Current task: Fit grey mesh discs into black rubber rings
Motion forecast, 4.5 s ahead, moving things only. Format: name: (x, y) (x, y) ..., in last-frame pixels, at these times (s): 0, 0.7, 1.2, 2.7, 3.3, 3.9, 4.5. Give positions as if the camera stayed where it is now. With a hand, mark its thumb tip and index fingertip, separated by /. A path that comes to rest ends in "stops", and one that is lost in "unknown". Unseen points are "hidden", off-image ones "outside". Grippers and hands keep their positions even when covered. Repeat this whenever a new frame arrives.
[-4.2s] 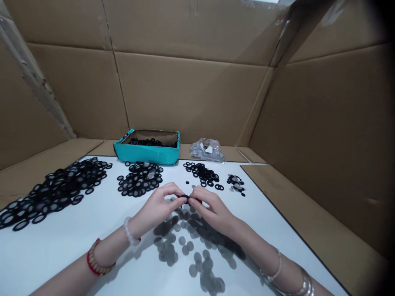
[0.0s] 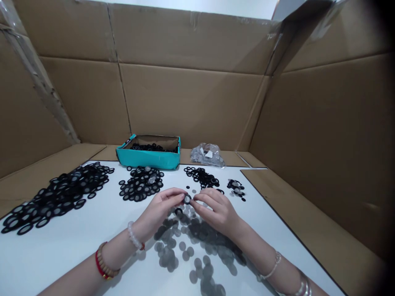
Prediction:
black rubber ring: hidden hidden hidden hidden (189, 186) (187, 204) (182, 201)
left hand: (186, 196)/(189, 194) (185, 196)/(187, 191) (186, 200)/(185, 194) (201, 171)/(205, 173) (192, 184)/(193, 184) (190, 204)/(191, 203) (185, 199)/(186, 198)
right hand: (197, 206)/(191, 206) (189, 199)/(189, 204) (185, 202)/(193, 207) (190, 227)/(188, 226) (189, 211)/(187, 211) (189, 198)/(193, 199) (186, 201)/(193, 202)

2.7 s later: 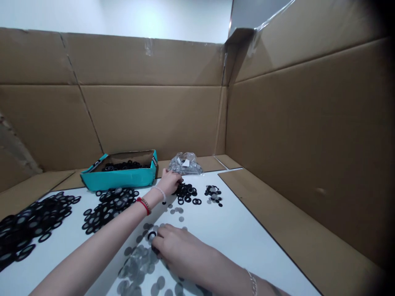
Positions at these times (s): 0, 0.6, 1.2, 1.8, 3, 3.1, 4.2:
black rubber ring: hidden (159, 204) (154, 227) (149, 223) stops
left hand: (177, 184)/(182, 185) (161, 201)/(164, 202) (157, 226)/(160, 223) (152, 221)/(154, 219) (152, 224)/(157, 216) (151, 223)/(155, 214) (151, 220)/(152, 218)
right hand: (162, 253)/(159, 252) (157, 234)/(156, 234) (155, 219)/(162, 218) (151, 224)/(163, 222) (159, 226)/(161, 225) (163, 233)/(162, 233) (152, 220)/(157, 228)

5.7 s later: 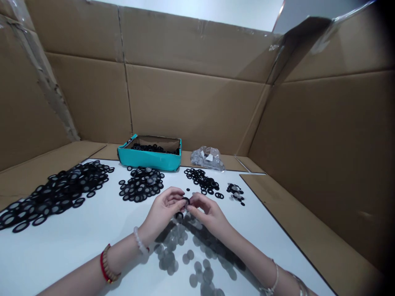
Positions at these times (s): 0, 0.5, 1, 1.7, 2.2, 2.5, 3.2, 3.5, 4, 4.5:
left hand: (187, 201)/(185, 196) (184, 199)/(187, 202) (188, 198)/(188, 204) (186, 200)/(188, 202) (186, 200)/(188, 203) (187, 204)/(190, 204) (188, 202)/(187, 204) (188, 203)/(188, 210) (189, 204)/(190, 207) (188, 204)/(187, 208)

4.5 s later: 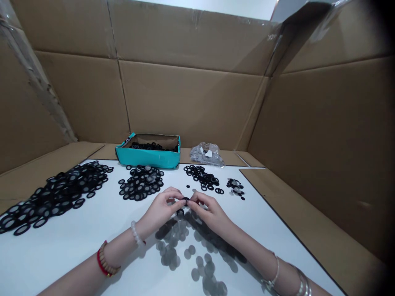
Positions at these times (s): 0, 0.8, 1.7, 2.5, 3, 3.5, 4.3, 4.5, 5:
left hand: (187, 200)/(186, 205) (188, 201)/(187, 207) (187, 200)/(182, 194) (190, 205)/(186, 198) (187, 199)/(182, 193) (183, 199)/(182, 193) (188, 202)/(184, 196) (186, 202)/(184, 194) (157, 169)/(158, 165)
right hand: (189, 200)/(194, 210) (189, 203)/(192, 211) (189, 202)/(195, 211) (190, 203)/(197, 210) (190, 203)/(195, 211) (187, 204)/(194, 213) (188, 204)/(195, 213) (187, 204)/(193, 213) (188, 240)/(187, 228)

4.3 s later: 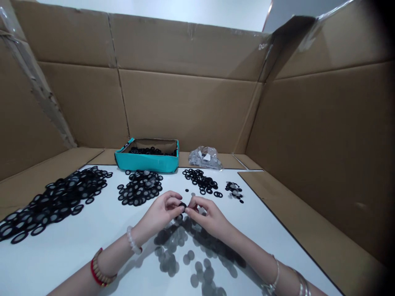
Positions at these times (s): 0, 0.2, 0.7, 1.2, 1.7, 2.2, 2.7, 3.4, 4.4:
black rubber ring: hidden hidden hidden hidden (184, 196) (180, 201) (183, 204) (179, 200) (183, 205)
grey mesh disc: hidden hidden hidden hidden (188, 207) (189, 203) (185, 206) (185, 217) (184, 206)
left hand: (187, 206)/(182, 200) (185, 205)/(182, 198) (156, 174)/(158, 169) (209, 174)/(207, 172) (186, 196)/(184, 194) (185, 201)/(183, 202) (187, 208)/(184, 201) (184, 201)/(182, 198) (187, 205)/(185, 201)
right hand: (186, 208)/(194, 217) (186, 208)/(192, 217) (186, 245)/(186, 232) (186, 235)/(187, 230) (192, 210)/(187, 210) (188, 204)/(190, 204) (186, 207)/(190, 207) (187, 216)/(186, 217) (185, 204)/(188, 211)

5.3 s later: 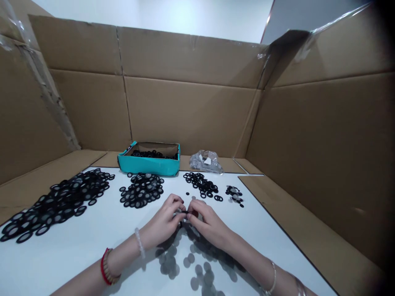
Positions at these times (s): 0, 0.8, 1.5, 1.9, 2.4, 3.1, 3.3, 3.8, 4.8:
black rubber ring: (186, 214) (186, 208) (186, 210) (185, 207) (185, 206) (186, 208) (185, 205) (186, 207) (184, 209)
left hand: (185, 212)/(187, 215) (183, 206)/(187, 209) (183, 208)/(187, 210) (185, 207)/(188, 206) (186, 204)/(188, 209) (184, 207)/(186, 209) (185, 203)/(187, 209) (184, 205)/(185, 207) (188, 209)/(184, 213)

